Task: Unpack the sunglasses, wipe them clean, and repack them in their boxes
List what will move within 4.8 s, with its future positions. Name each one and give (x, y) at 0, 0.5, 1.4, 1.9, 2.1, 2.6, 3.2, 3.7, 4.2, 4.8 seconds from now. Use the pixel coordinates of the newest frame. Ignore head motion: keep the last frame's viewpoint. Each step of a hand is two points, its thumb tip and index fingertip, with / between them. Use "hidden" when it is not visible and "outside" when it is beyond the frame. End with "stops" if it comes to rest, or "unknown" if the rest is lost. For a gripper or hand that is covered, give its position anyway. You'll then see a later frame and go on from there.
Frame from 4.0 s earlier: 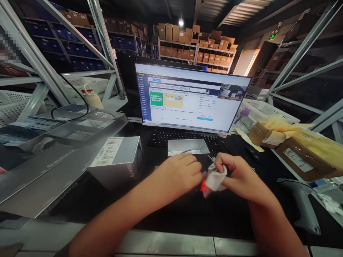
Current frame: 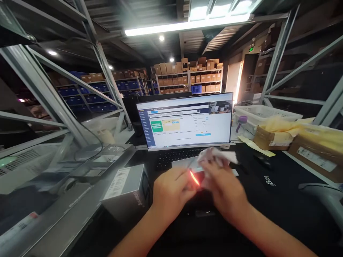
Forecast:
sunglasses with red mirrored lens: (195, 178) (198, 178) (190, 162) (192, 167) (198, 167) (202, 170) (206, 172) (200, 169) (201, 173) (202, 172)
light grey cleaning cloth: (215, 157) (197, 176) (206, 172) (196, 181) (200, 175) (204, 179) (212, 179) (200, 177) (208, 172) (208, 173)
left hand: (189, 178)/(189, 185) (190, 178)/(190, 182) (192, 174)/(186, 182) (190, 177)/(187, 186) (195, 184)/(192, 188) (191, 187)/(193, 189) (191, 188)/(197, 191) (191, 185)/(191, 189) (193, 184)/(195, 190) (192, 184)/(195, 186)
right hand: (214, 177)/(207, 161) (201, 192)/(190, 173) (212, 158)/(204, 151) (194, 187)/(184, 173) (198, 179)/(194, 166) (205, 175)/(199, 172) (209, 168)/(209, 166) (206, 177)/(197, 158) (211, 168)/(203, 156) (212, 167)/(208, 158)

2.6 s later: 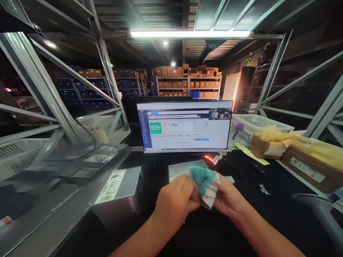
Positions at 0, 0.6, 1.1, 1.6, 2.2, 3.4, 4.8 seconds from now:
light grey cleaning cloth: (206, 185) (214, 185) (202, 183) (210, 179) (210, 179) (203, 189) (208, 177)
left hand: (190, 193)/(192, 196) (191, 194)/(197, 198) (190, 191)/(190, 195) (193, 190)/(194, 196) (192, 190)/(195, 193) (183, 185)/(187, 191) (202, 195)/(199, 187)
right hand: (207, 181)/(200, 177) (211, 174)/(210, 172) (209, 183)/(198, 163) (213, 174)/(205, 162) (215, 173)/(210, 164) (204, 190)/(210, 187) (202, 183)/(209, 187)

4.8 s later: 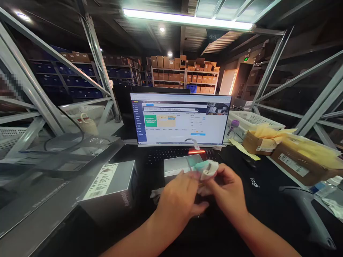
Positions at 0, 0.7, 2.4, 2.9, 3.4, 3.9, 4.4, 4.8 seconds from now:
sunglasses with red mirrored lens: (196, 166) (188, 166) (189, 172) (184, 170) (186, 167) (189, 170) stops
light grey cleaning cloth: (206, 172) hidden (219, 154) (194, 168) (201, 162) (191, 188) (198, 193) (209, 194)
left hand: (199, 189)/(196, 182) (194, 188)/(200, 172) (177, 175)/(183, 166) (177, 171)/(182, 163) (174, 169)/(178, 161) (177, 173)/(181, 161) stops
right hand: (200, 178)/(207, 182) (198, 192)/(198, 198) (220, 165)/(220, 153) (200, 179)/(187, 175) (205, 161)/(208, 148) (202, 189)/(189, 179) (202, 178)/(193, 170) (205, 174)/(198, 163)

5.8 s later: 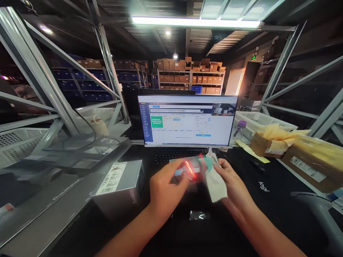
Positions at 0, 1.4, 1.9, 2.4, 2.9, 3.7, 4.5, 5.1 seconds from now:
sunglasses with red mirrored lens: (194, 169) (193, 171) (195, 168) (197, 169) (195, 171) (200, 188) (201, 190) (201, 190)
light grey cleaning cloth: (214, 178) (195, 187) (204, 171) (196, 181) (207, 180) (215, 197) (204, 208) (204, 207)
left hand: (182, 171)/(186, 163) (187, 175)/(185, 163) (187, 176)/(194, 165) (179, 179)/(191, 164) (183, 174)/(190, 164) (190, 184)/(202, 174) (197, 187)/(201, 187) (199, 189)/(204, 187)
right hand: (212, 164)/(218, 164) (197, 182)/(199, 160) (210, 168)/(212, 163) (200, 184)/(213, 180) (212, 174)/(207, 167) (215, 191)/(221, 187) (201, 197)/(220, 197) (204, 198)/(221, 205)

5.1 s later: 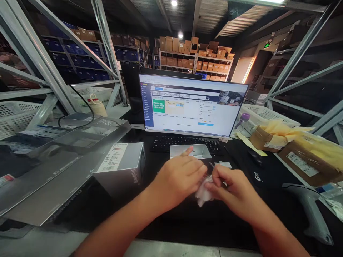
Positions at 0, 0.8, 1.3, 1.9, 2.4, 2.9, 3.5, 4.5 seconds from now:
sunglasses with red mirrored lens: (204, 175) (206, 182) (210, 156) (212, 156) (215, 160) (214, 155) (211, 153) (206, 153)
light grey cleaning cloth: (205, 191) (207, 184) (223, 158) (211, 166) (234, 162) (226, 170) (211, 169) (204, 171)
left hand: (202, 173)/(207, 172) (201, 171)/(211, 164) (205, 174)/(205, 162) (206, 171)/(204, 179) (208, 171)/(207, 180) (205, 173)/(207, 180) (202, 168)/(205, 174) (196, 172)/(198, 145)
right hand: (206, 183)/(222, 189) (205, 178)/(223, 187) (230, 153)/(241, 159) (213, 166)/(226, 182) (239, 148)/(243, 160) (225, 160)/(237, 168) (209, 166)/(221, 172) (203, 167)/(218, 176)

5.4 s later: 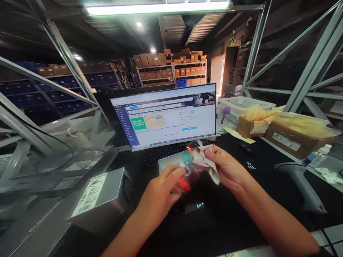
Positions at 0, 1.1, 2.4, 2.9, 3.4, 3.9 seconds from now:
sunglasses with red mirrored lens: (190, 168) (193, 167) (192, 167) (189, 166) (180, 165) (188, 172)
light grey cleaning cloth: (206, 161) (209, 164) (204, 167) (212, 139) (185, 158) (196, 147)
left hand: (175, 186)/(187, 173) (171, 184)/(187, 175) (186, 180)/(189, 173) (185, 180)/(188, 176) (179, 176)/(182, 170) (186, 179)/(191, 173)
right hand: (204, 151)/(210, 156) (205, 154)/(217, 157) (205, 155)/(212, 159) (218, 155)/(217, 156) (194, 172)/(176, 166) (199, 161)/(189, 161)

